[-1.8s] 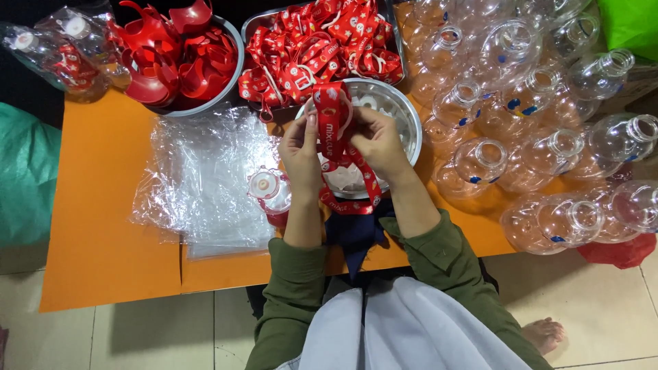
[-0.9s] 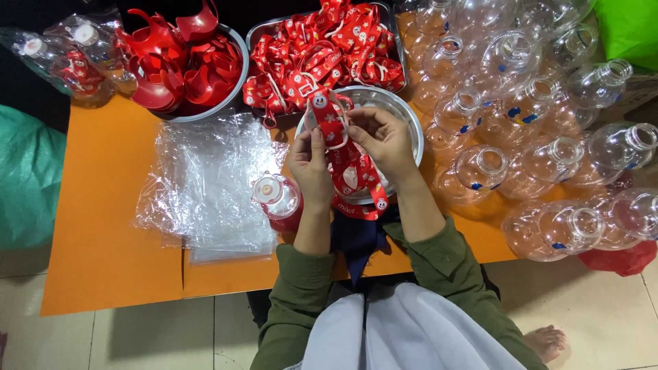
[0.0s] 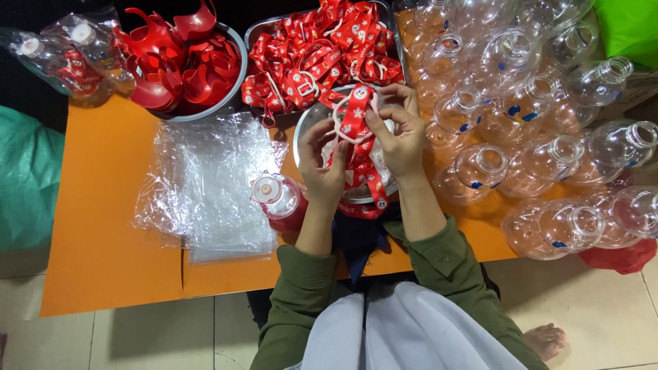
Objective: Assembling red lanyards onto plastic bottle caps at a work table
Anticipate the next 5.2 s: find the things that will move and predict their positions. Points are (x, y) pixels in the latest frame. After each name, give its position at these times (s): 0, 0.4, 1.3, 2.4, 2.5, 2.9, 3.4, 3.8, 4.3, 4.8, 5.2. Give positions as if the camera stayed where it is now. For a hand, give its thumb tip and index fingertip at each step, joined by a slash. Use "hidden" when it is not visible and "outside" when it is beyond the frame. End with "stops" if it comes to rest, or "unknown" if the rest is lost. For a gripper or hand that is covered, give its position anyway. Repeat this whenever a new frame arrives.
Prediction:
red printed lanyard with pink ring: (358, 149) (356, 154) (360, 152) (362, 170) (362, 169) (360, 182) (349, 172) (358, 171) (369, 170) (364, 174) (352, 180)
left hand: (344, 142)/(331, 126) (326, 143)/(328, 143) (350, 138)/(335, 120) (349, 161)/(359, 160) (362, 172)/(358, 146) (349, 157)/(364, 155) (293, 143)/(307, 136) (326, 150)/(337, 132) (361, 162)/(346, 142) (349, 228)/(363, 222) (318, 253)/(322, 246)
right hand: (368, 112)/(368, 122) (380, 113)/(361, 128) (370, 112)/(369, 107) (388, 119)/(375, 123) (386, 120)/(373, 122) (380, 118)/(366, 113) (388, 126)/(365, 105) (369, 127)/(353, 97) (373, 112)/(360, 111) (386, 90)/(367, 90) (380, 93)/(356, 95)

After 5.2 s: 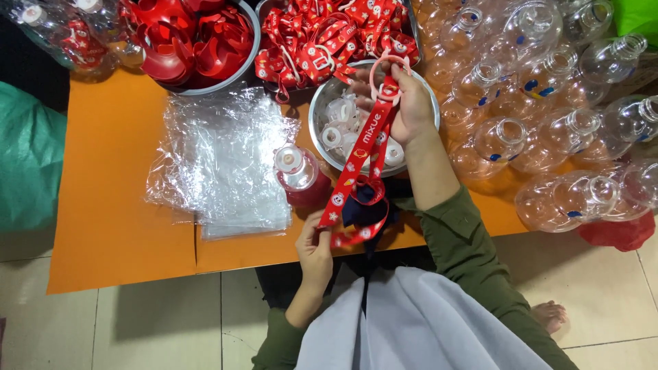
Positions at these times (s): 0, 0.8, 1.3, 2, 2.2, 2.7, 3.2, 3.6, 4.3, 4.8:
red printed lanyard with pink ring: (363, 152) (358, 159) (360, 166) (362, 163) (358, 162) (360, 165) (358, 168) (357, 178) stops
left hand: (327, 225)/(331, 219) (343, 267)/(346, 236) (356, 164)/(327, 133) (361, 132)/(357, 124) (352, 129)/(349, 120) (359, 133)/(356, 124) (359, 136)/(343, 127) (348, 130)/(343, 118) (350, 147)/(338, 125) (347, 140)/(339, 128)
right hand: (392, 65)/(368, 67) (372, 80)/(356, 79) (355, 104)/(341, 93) (378, 89)/(361, 85) (356, 122)/(352, 106) (368, 105)/(355, 93) (368, 110)/(364, 100) (377, 134)/(366, 140) (356, 134)/(348, 119) (357, 136)/(353, 116)

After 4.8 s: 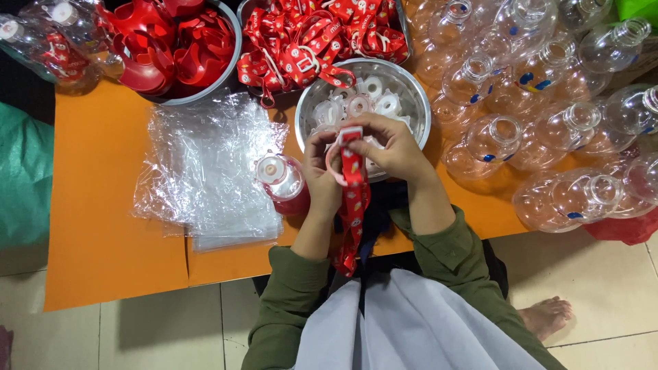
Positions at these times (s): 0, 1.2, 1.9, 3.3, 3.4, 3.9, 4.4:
red printed lanyard with pink ring: (354, 190) (363, 173) (367, 172) (370, 155) (370, 153) (378, 154) (378, 159)
left hand: (338, 147)/(330, 135) (353, 146)/(345, 136) (356, 158)/(357, 156) (370, 167)/(372, 164) (355, 170)/(366, 167) (354, 184)/(359, 176) (381, 220)/(381, 215)
right hand: (347, 145)/(341, 124) (373, 110)/(368, 97) (370, 111)/(362, 98) (375, 98)/(371, 98) (382, 95)/(377, 95) (394, 89)/(388, 88) (389, 93)/(383, 92)

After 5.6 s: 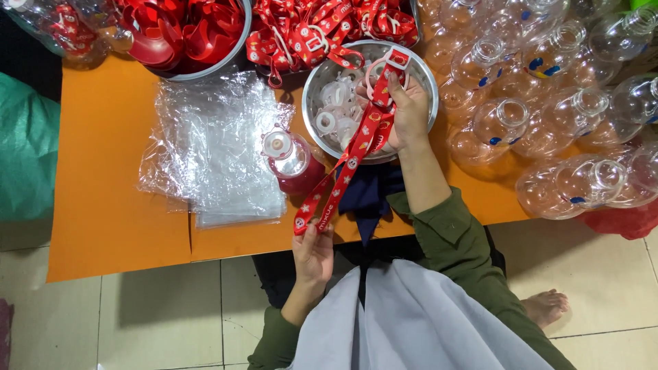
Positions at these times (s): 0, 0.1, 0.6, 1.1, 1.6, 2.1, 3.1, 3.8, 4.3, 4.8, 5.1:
red printed lanyard with pink ring: (362, 144) (362, 143) (372, 140) (372, 139) (382, 139) (379, 138) (380, 139) (379, 138) (380, 142) (367, 156) (365, 158)
left hand: (311, 227)/(310, 211) (319, 229)/(313, 222) (321, 228)/(319, 229) (319, 227)/(306, 231) (324, 229)/(324, 216) (320, 228)/(319, 217) (325, 226)/(324, 211) (316, 227)/(316, 210) (343, 231)/(340, 213) (363, 132)/(325, 101) (348, 115)/(348, 94)
right hand: (388, 73)/(384, 67) (388, 75)/(384, 69) (401, 68)/(396, 65) (406, 69)/(402, 63) (417, 64)/(406, 60) (413, 66)/(401, 63) (417, 65)/(407, 64) (412, 67)/(400, 66) (396, 72)/(388, 68) (364, 95)/(363, 90) (364, 101)/(364, 81)

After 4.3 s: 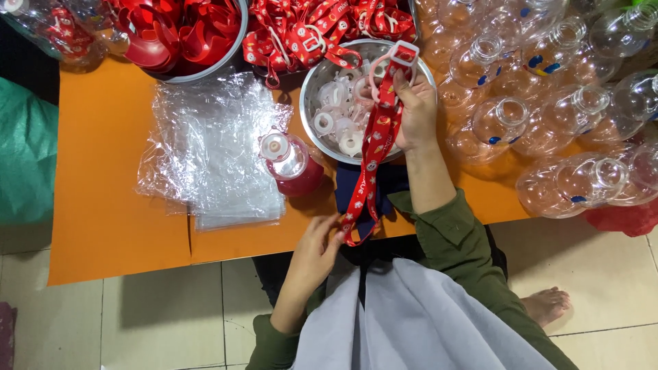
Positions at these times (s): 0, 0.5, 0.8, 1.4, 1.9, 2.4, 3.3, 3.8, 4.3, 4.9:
red printed lanyard with pink ring: (378, 142) (365, 157) (364, 158) (370, 159) (359, 157) (360, 157) (366, 161) (368, 161) (371, 161) (361, 159)
left hand: (342, 232)/(340, 214) (361, 133)/(322, 100) (347, 115)/(346, 93) (364, 132)/(357, 110) (345, 124)/(343, 111) (344, 122)/(346, 109) (361, 126)/(363, 115) (368, 132)/(366, 126) (368, 133)/(363, 117) (352, 129)/(349, 110)
right hand: (394, 71)/(387, 67) (362, 95)/(361, 89) (362, 101)/(363, 80) (379, 85)/(369, 85) (367, 95)/(359, 96) (359, 113)/(360, 103) (374, 91)/(369, 83) (374, 98)/(376, 81) (371, 99)/(363, 83) (350, 117)/(352, 89)

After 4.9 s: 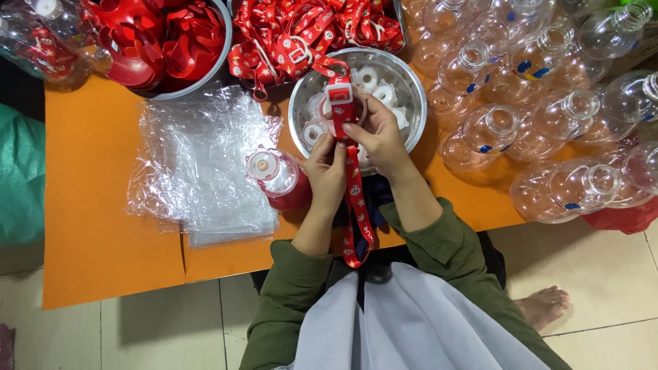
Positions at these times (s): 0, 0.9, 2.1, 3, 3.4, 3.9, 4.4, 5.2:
red printed lanyard with pink ring: (353, 170) (352, 173) (356, 149) (349, 153) (351, 144) (350, 134) stops
left hand: (343, 139)/(339, 120) (326, 141)/(319, 119) (359, 155)/(338, 129) (340, 142)/(341, 135) (353, 152)/(349, 137) (356, 154)/(364, 152) (352, 140)/(351, 138) (335, 139)/(357, 148)
right hand: (340, 128)/(340, 100) (363, 136)/(335, 132) (353, 102)/(357, 94) (335, 139)/(334, 120) (340, 119)/(345, 108) (345, 110)/(354, 99) stops

